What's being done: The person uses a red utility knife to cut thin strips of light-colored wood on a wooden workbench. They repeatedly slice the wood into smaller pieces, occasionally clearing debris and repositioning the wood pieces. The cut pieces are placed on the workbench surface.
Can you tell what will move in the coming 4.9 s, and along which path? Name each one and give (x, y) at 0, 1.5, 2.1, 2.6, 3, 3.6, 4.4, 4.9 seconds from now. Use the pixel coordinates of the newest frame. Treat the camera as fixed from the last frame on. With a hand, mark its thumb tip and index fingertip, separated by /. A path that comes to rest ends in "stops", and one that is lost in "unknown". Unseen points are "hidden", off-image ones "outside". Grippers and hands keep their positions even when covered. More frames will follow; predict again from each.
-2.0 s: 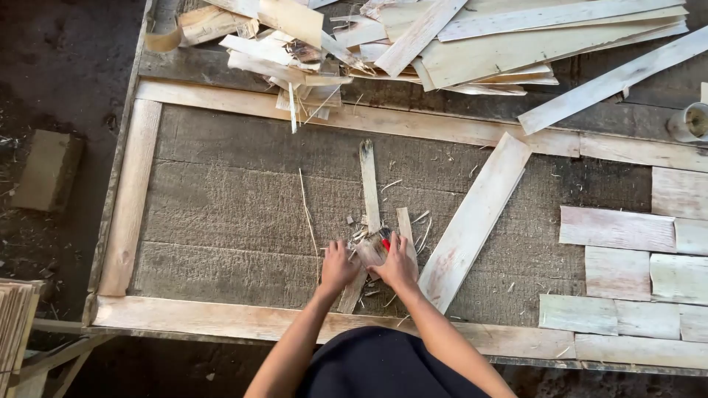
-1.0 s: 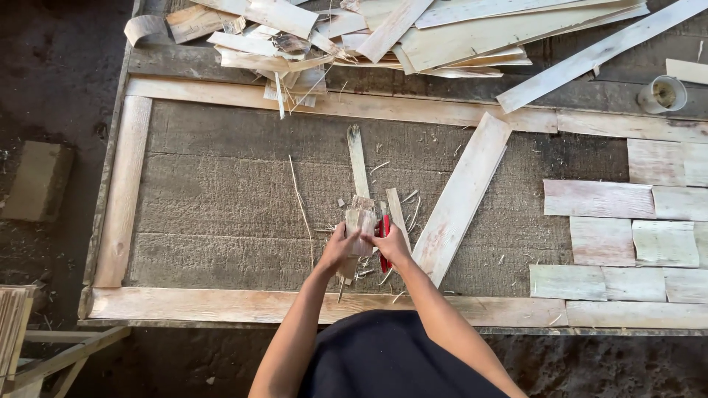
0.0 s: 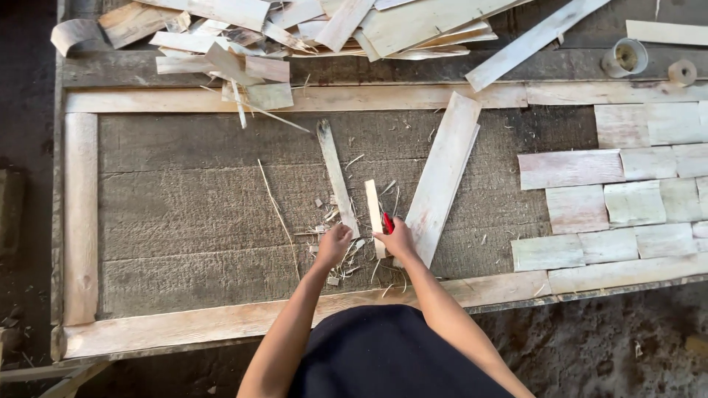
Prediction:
red utility knife: (388, 223) (495, 242) (436, 264) (433, 278) (437, 282) (409, 289) (293, 337) (232, 331)
short narrow wood strip: (375, 218) (382, 251) (414, 251) (453, 268) (459, 271) (480, 254) (441, 227) (344, 226)
stack of wide veneer strips with reddish stain: (441, 179) (460, 182) stops
left hand: (353, 233)/(352, 232) (369, 247)/(378, 249) (401, 255)/(402, 250) (448, 270)/(441, 262) (457, 287)/(444, 270) (417, 276)/(418, 269) (297, 323)/(298, 318) (235, 319)/(236, 314)
right hand: (372, 237)/(383, 229) (478, 249)/(493, 246) (430, 255)/(420, 252) (432, 273)/(432, 265) (438, 270)/(435, 265) (458, 246)/(458, 244) (434, 233)/(432, 223) (340, 231)/(340, 230)

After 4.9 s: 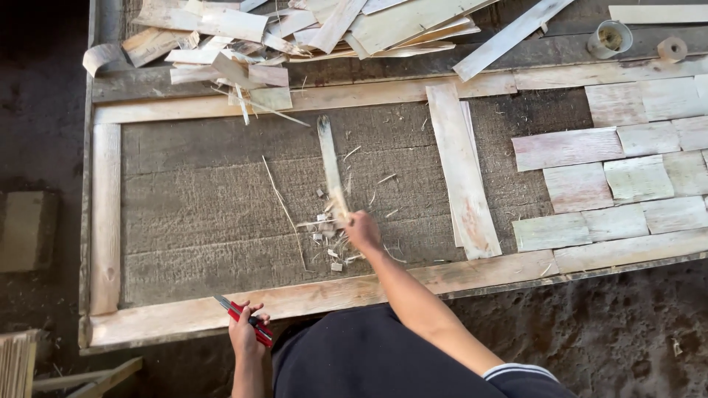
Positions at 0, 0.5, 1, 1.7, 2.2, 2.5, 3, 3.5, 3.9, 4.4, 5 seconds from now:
red utility knife: (243, 318) (234, 294) (229, 293) (234, 291) (242, 277) (241, 276) (244, 276) (239, 285) (245, 290) (235, 306) (253, 290)
short narrow wood strip: (343, 210) (420, 191) (323, 182) (300, 162) (425, 136) (415, 135) (342, 160) (350, 184) (410, 199) (352, 212) (407, 221)
long wood strip with dark ragged tip: (331, 169) (331, 169) (303, 175) (298, 182) (291, 182) stops
pile of wood chips and slivers: (332, 232) (333, 236) (325, 236) (321, 230) (320, 232) (320, 232) (320, 232) (320, 232) (320, 232) (319, 230) (310, 237)
left hand: (246, 307)/(247, 303) (238, 280)/(239, 277) (228, 279)/(230, 275) (235, 277)/(236, 275) (245, 267)/(247, 264) (244, 266)/(247, 262) (247, 265)/(248, 261) (243, 274)/(244, 271) (251, 279)/(252, 275) (241, 296)/(241, 291) (268, 300)/(251, 304)
right hand: (342, 221)/(342, 220) (416, 198)/(419, 188) (326, 195)/(324, 183) (307, 172)/(301, 167) (421, 148)/(428, 135) (409, 146)/(412, 139) (341, 174)/(340, 167) (350, 195)/(346, 181) (403, 213)/(405, 208) (349, 231)/(349, 220) (401, 232)/(407, 218)

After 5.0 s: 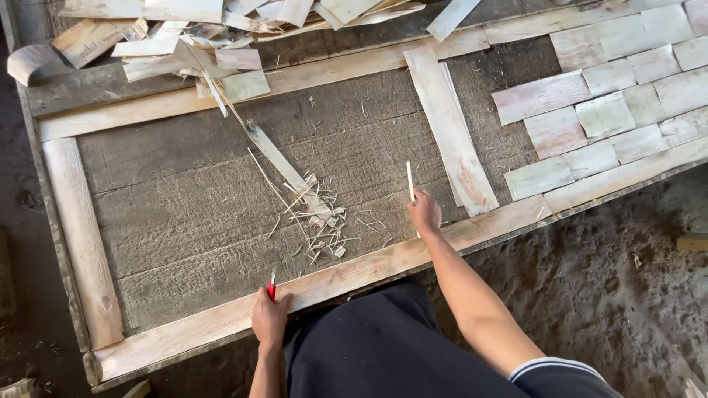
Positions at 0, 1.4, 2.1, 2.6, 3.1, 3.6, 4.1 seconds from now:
short narrow wood strip: (412, 191) (341, 200) stops
right hand: (408, 203)/(412, 189) (349, 207)/(356, 207) (386, 247)/(392, 245) (376, 241)/(381, 240) (360, 238)/(364, 227) (345, 263)/(348, 263) (337, 229)/(338, 220)

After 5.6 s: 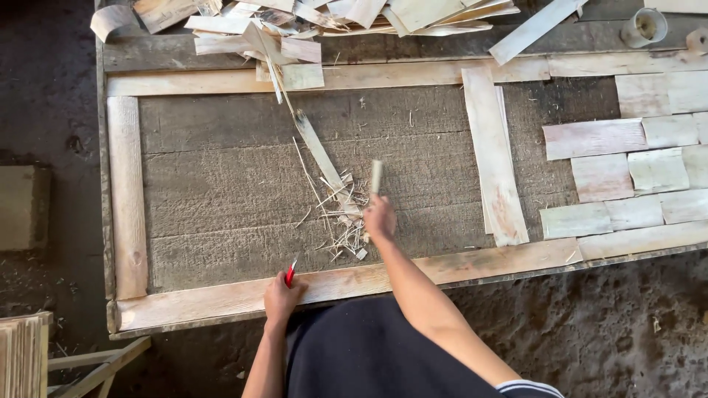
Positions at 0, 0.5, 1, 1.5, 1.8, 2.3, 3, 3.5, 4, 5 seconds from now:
red utility knife: (290, 275) (290, 275) (277, 275) (274, 278) (271, 276) (270, 275) (271, 277) (270, 274) (270, 274) (268, 282)
short narrow wood strip: (375, 187) (425, 200) (307, 207) (407, 174) (312, 177) (426, 145) (358, 121) (328, 141) (291, 144) (271, 223)
long wood strip with dark ragged tip: (325, 163) (325, 163) (285, 177) (274, 174) (274, 174) (274, 174) (274, 174) (274, 174) (274, 174) (238, 207)
pile of wood chips and slivers: (345, 221) (333, 227) (288, 231) (286, 228) (286, 228) (286, 228) (286, 228) (286, 228) (286, 228) (263, 231)
left hand: (306, 287)/(291, 284) (306, 288)/(291, 286) (294, 277)/(290, 285) (285, 274)/(285, 280) (283, 268)/(285, 278) (283, 268)/(286, 278) (286, 269)/(290, 281) (283, 269)/(288, 278) (283, 267)/(287, 276) (277, 270)/(281, 275)
right hand: (366, 211)/(366, 197) (418, 221)/(422, 207) (309, 232)/(306, 213) (397, 197)/(404, 180) (323, 199)/(310, 186) (421, 155)/(425, 140) (357, 134)/(357, 131) (325, 156)/(327, 145) (293, 164)/(288, 151) (289, 248)/(282, 237)

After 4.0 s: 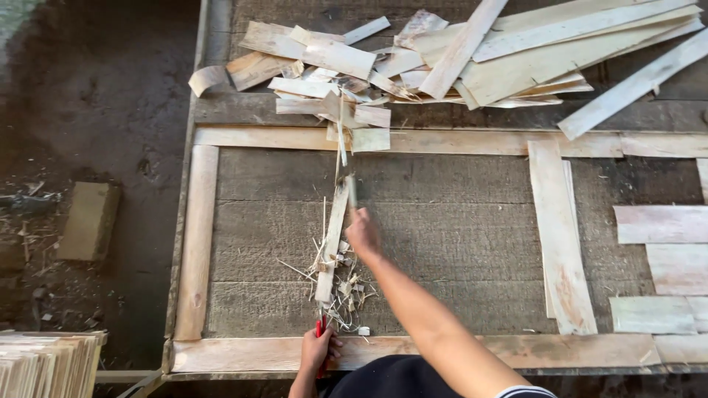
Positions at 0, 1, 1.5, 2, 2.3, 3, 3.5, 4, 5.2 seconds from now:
red utility knife: (320, 331) (317, 339) (343, 313) (410, 280) (429, 281) (421, 279) (442, 276) (442, 279) (393, 262)
short narrow wood strip: (353, 200) (327, 279) (408, 252) (408, 252) (408, 252) (408, 252) (408, 252) (408, 252) (380, 252)
long wood strip with dark ragged tip: (333, 239) (301, 263) (299, 263) (290, 252) (292, 247) (281, 254) (288, 223) (318, 190) (281, 258)
pile of wood chips and slivers: (341, 285) (319, 286) (318, 281) (318, 283) (318, 279) (322, 293) (329, 293) (336, 281) (334, 291)
left hand: (333, 324)/(336, 335) (327, 327)/(330, 333) (337, 299)/(345, 304) (344, 284)/(307, 265) (324, 277)/(310, 265) (304, 288)/(274, 280) (314, 263)/(298, 252) (320, 242)/(341, 231) (325, 275)/(325, 257)
right hand: (354, 221)/(350, 208) (343, 309)/(337, 296) (372, 310)/(379, 287) (408, 301)/(414, 304) (427, 303)/(432, 306) (419, 302)/(424, 304) (432, 293)/(435, 296) (432, 290)/(435, 302) (388, 277)/(394, 280)

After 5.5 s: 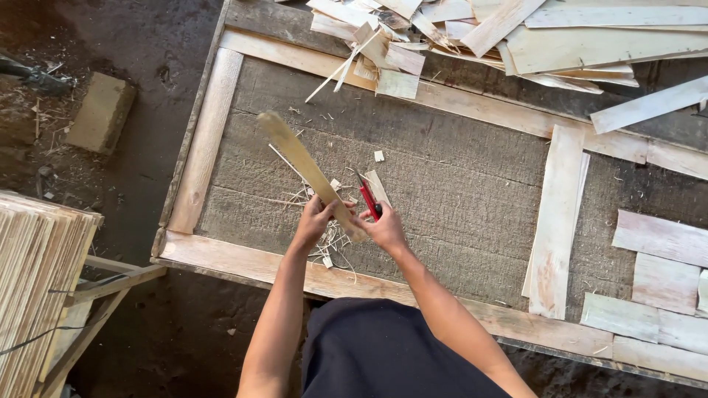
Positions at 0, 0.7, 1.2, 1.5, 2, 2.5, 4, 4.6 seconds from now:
red utility knife: (368, 198) (449, 254) (459, 232) (446, 210) (440, 207) (444, 205) (497, 245) (513, 263)
long wood strip with dark ragged tip: (311, 175) (409, 195) (414, 202) (412, 203) (412, 203) (413, 203) (451, 228) (466, 248)
left hand: (338, 204)/(339, 194) (389, 216)/(392, 196) (415, 228)/(423, 205) (412, 233)/(422, 206) (413, 232)/(421, 206) (414, 232)/(422, 205) (445, 244)/(456, 226) (478, 263)/(478, 242)
right hand: (347, 224)/(367, 220) (441, 250)/(449, 250) (456, 239)/(454, 247) (444, 220)/(445, 225) (440, 218)/(441, 222) (443, 218)/(444, 221) (503, 215)/(495, 223) (517, 233)/(509, 238)

